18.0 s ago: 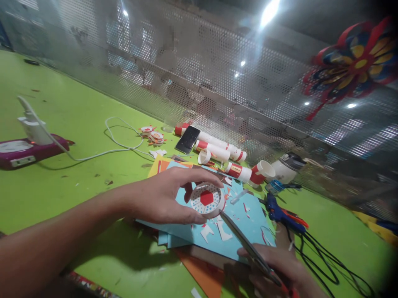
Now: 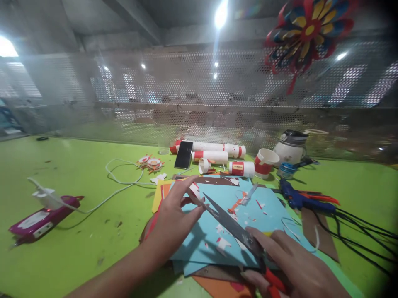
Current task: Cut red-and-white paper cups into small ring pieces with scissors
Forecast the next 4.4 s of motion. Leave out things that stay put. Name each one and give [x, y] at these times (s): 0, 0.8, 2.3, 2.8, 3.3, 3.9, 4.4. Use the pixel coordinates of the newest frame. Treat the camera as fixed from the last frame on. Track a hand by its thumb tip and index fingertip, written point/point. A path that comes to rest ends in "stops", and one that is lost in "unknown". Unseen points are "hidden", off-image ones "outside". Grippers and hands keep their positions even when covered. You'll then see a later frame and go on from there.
red-and-white paper cup bottom: [195, 195] [198, 198] [198, 200] [199, 200] [199, 200] [201, 202] [201, 205]
red-handled scissors: hidden [251, 247] hidden [255, 251] [255, 250] [256, 247] [271, 243]
left hand: [200, 205]/[200, 177] [199, 208]/[201, 179] [200, 209]/[201, 180] [199, 208]/[201, 179] [200, 210]/[202, 181] [205, 212]/[204, 182] [211, 217]/[209, 189]

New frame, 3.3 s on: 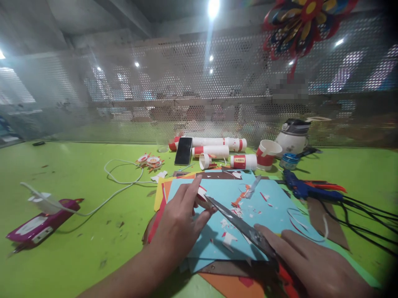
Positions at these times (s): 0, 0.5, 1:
red-handled scissors: [262, 243] [263, 241] [279, 235]
left hand: [203, 206]/[203, 176] [208, 208]/[205, 177] [215, 212]/[211, 184]
right hand: [277, 262]/[256, 233] [279, 260]/[258, 231] [275, 247]/[262, 229]

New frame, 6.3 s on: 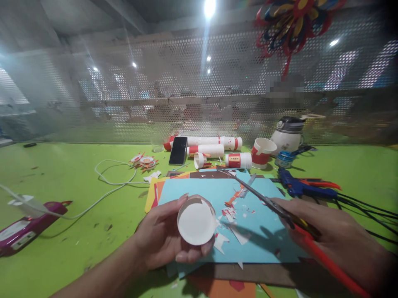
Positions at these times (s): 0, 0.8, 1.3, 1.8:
red-and-white paper cup bottom: [197, 220] [200, 200] [190, 193] [193, 195]
red-handled scissors: [289, 219] [276, 236] [264, 245] [260, 244]
left hand: [189, 194]/[212, 217] [209, 215]/[206, 182] [199, 204]/[197, 175] [197, 206]/[197, 178]
right hand: [287, 224]/[267, 204] [283, 250]/[262, 225] [272, 268]/[255, 232] [267, 266]/[253, 234]

